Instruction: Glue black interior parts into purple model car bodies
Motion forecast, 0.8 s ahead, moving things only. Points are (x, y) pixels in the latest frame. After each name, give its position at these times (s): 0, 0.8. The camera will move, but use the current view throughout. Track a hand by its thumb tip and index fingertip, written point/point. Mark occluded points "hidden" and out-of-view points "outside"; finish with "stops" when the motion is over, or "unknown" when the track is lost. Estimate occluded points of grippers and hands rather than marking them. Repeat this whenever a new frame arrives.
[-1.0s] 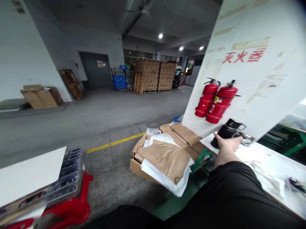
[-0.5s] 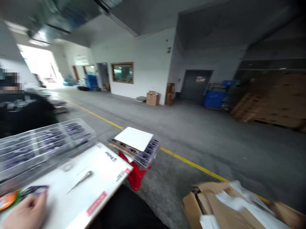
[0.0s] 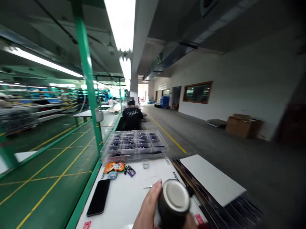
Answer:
black thermos flask: (174, 204) (133, 195)
left hand: (169, 225)/(159, 187) (142, 214)/(131, 190)

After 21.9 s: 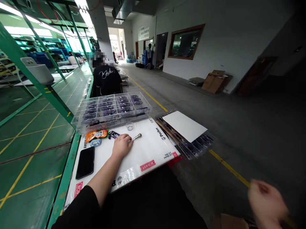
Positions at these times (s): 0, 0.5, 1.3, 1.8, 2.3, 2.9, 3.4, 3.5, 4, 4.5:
metal hand tool with rounded handle: (136, 137) (136, 137) (137, 141) (137, 144) (138, 143) (135, 142) stops
purple model car body: hidden hidden hidden hidden hidden (133, 100) (132, 99) (132, 99) (123, 132) (122, 133)
left hand: (133, 141)/(131, 138) (133, 141)/(131, 138) (132, 141)/(130, 142) (130, 142)/(130, 145) (130, 156)/(135, 147) (133, 157)/(135, 146) (133, 157)/(135, 145) (133, 157)/(135, 146) (120, 132)/(128, 135) (118, 132)/(126, 131)
right hand: (251, 163)/(250, 167) (143, 145)/(141, 141) (138, 143)/(137, 142) (138, 148)/(137, 145) (141, 147)/(138, 142) (132, 100)/(134, 100) (130, 100)/(133, 100) (130, 96)/(133, 97) (124, 129)/(126, 132) (129, 129)/(128, 130)

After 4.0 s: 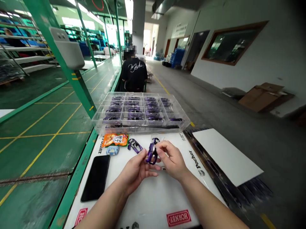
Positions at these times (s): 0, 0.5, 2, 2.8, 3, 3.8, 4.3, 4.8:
purple model car body: (153, 151) (152, 153) (155, 156) (155, 156) stops
left hand: (147, 149)/(157, 155) (148, 151)/(156, 151) (154, 154)/(153, 152) (153, 155)/(151, 152) (152, 155)/(151, 151) (151, 155)/(152, 152) (153, 155)/(152, 152) (154, 156)/(153, 152)
right hand: (157, 150)/(156, 153) (162, 150)/(160, 150) (157, 154)/(154, 147) (157, 157)/(156, 152) (157, 157)/(155, 152) (158, 155)/(156, 151) (159, 155)/(156, 152) (162, 153)/(156, 151)

